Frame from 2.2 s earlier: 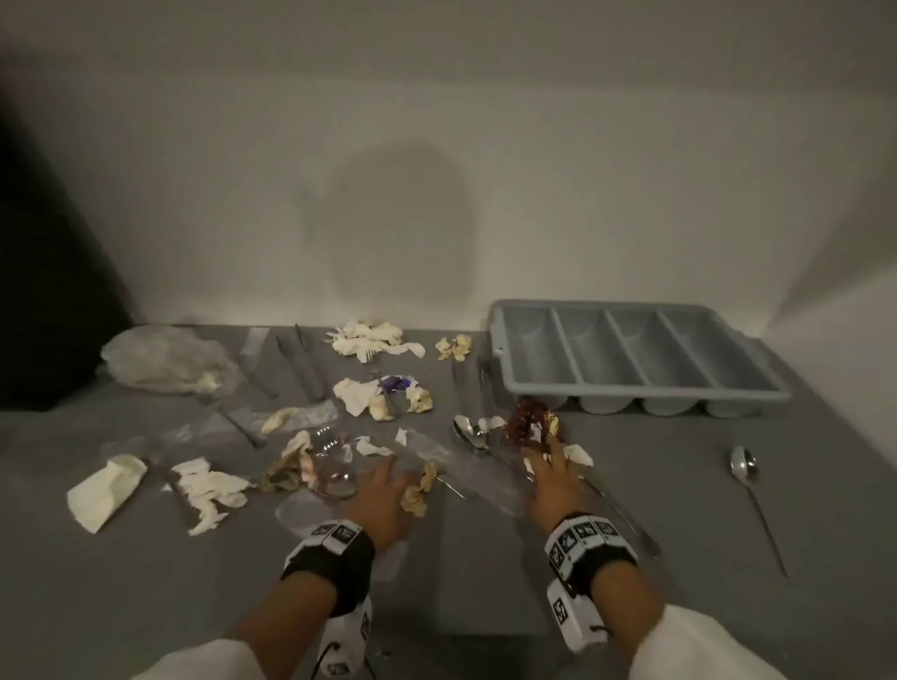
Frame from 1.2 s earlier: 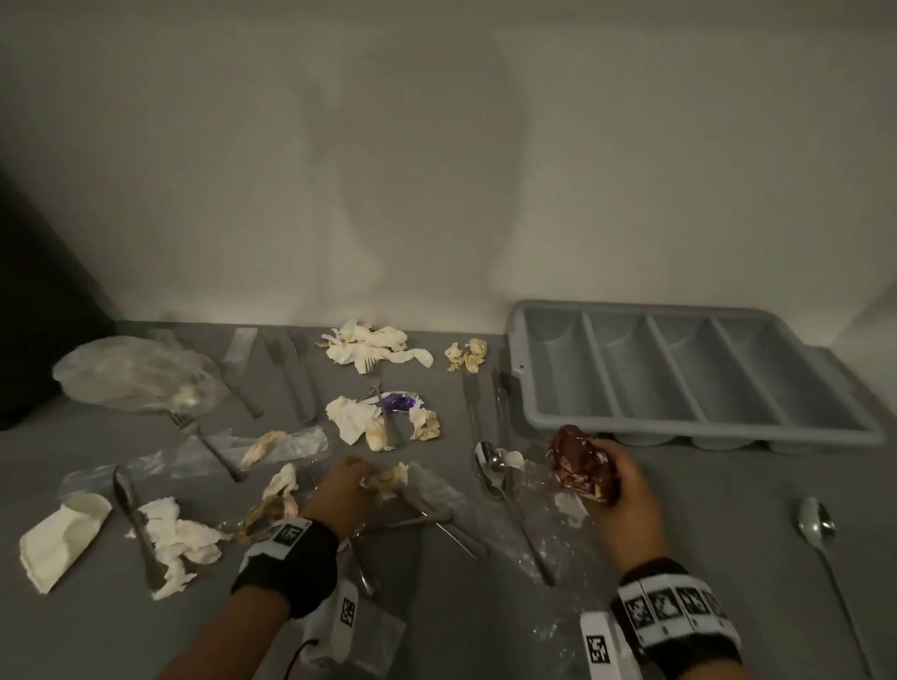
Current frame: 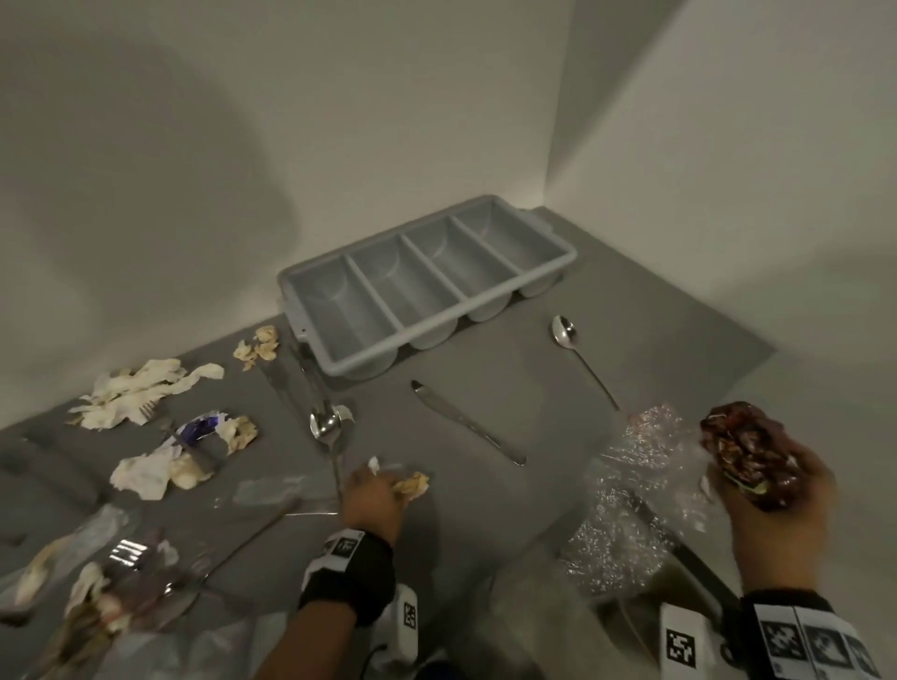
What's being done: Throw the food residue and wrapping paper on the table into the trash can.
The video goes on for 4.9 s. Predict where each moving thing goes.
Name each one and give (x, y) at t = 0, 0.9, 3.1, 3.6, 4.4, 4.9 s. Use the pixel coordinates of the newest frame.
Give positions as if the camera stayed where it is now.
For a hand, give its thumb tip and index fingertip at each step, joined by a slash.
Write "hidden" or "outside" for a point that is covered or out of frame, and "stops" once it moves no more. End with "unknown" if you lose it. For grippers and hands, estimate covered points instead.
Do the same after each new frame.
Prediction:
crumpled dark red wrapper: (750, 453) outside hidden hidden hidden hidden
crinkled clear plastic film: (634, 502) (872, 527) hidden hidden hidden hidden
yellowish food scrap with clear plastic strip: (408, 485) (786, 536) hidden hidden hidden hidden
left hand: (401, 486)/(400, 475) (766, 531)/(781, 526) (635, 591)/(638, 599) unknown
right hand: (705, 467)/(776, 445) outside (683, 630)/(678, 623) unknown

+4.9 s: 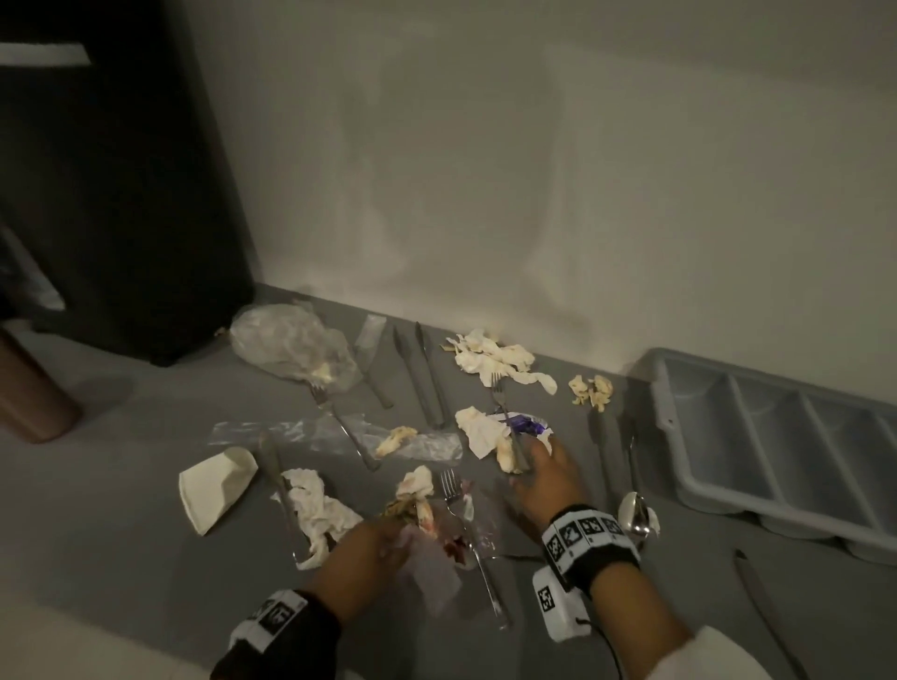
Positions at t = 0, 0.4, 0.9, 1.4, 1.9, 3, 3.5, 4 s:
purple snack wrapper: (526, 425) (513, 422) (576, 470) (505, 425) (469, 440) (836, 591) outside outside
stained crumpled tissue with plastic: (413, 501) (417, 490) (420, 505) (368, 460) (362, 533) (621, 538) outside outside
small yellowish tissue wad: (507, 454) (507, 454) (507, 454) (507, 454) hidden (799, 658) outside outside
small flat white tissue: (481, 430) (481, 430) (556, 430) (561, 456) stops
left hand: (419, 548)/(422, 571) (420, 517)/(426, 490) (410, 499)/(418, 494) (361, 480)/(358, 448) (363, 540)/(362, 525) (599, 547)/(625, 556) outside outside
right hand: (512, 476)/(525, 434) (527, 459)/(519, 413) (581, 478)/(585, 474) (540, 449)/(527, 436) (492, 467)/(486, 459) (815, 648)/(830, 645) outside outside

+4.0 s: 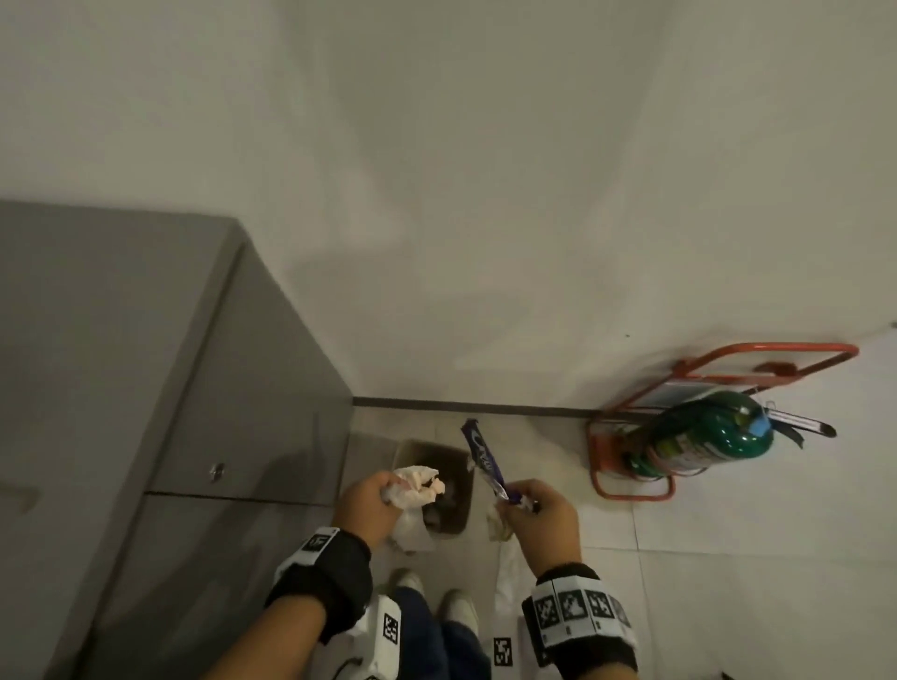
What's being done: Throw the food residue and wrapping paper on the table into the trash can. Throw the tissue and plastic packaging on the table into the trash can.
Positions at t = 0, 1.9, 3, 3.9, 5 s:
stained crumpled tissue with plastic: (413, 488) (394, 478) hidden hidden hidden

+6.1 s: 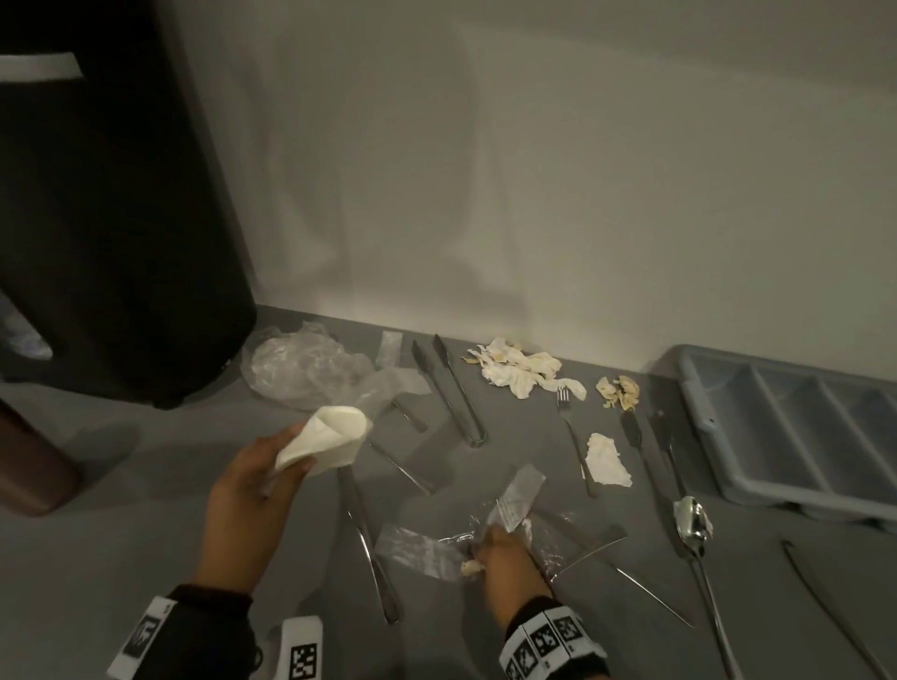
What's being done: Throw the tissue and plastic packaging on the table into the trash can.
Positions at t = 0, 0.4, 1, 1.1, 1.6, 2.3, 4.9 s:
flattened white paper cup: (332, 474) (350, 477) (333, 495) (331, 495) (364, 485) outside hidden
long clear plastic wrapper with food scrap: (455, 550) (449, 555) (439, 552) (437, 551) (512, 409) outside hidden
right hand: (488, 566)/(471, 550) (483, 553)/(476, 541) (487, 551)/(475, 538) (482, 553)/(472, 540) (533, 435)/(524, 419) outside unknown

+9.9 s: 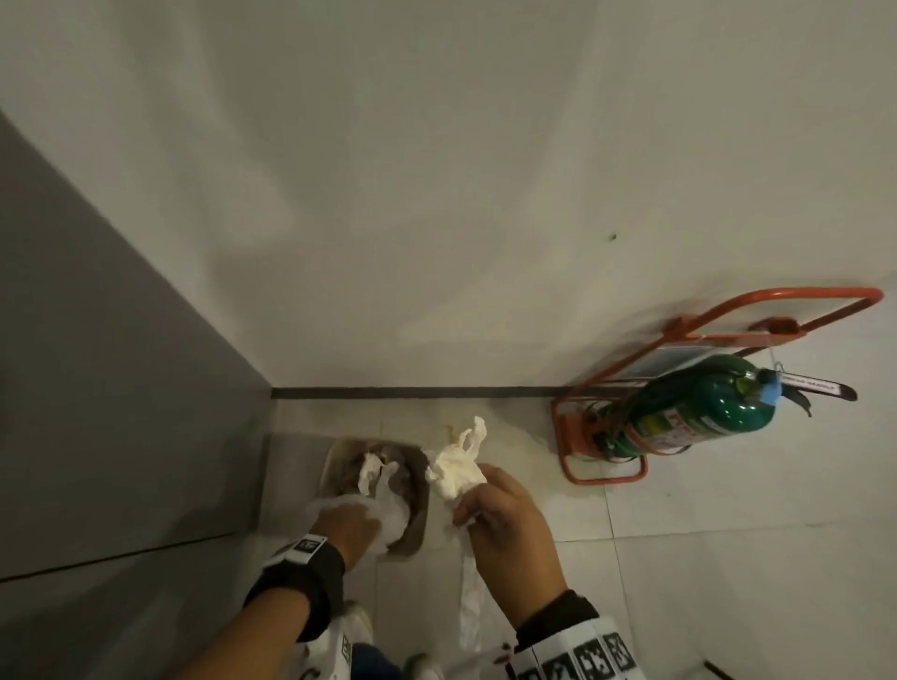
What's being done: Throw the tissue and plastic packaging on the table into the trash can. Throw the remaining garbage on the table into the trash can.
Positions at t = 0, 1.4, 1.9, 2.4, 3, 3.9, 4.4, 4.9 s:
large torn white tissue: (457, 464) (381, 466) (381, 466) hidden hidden hidden hidden hidden

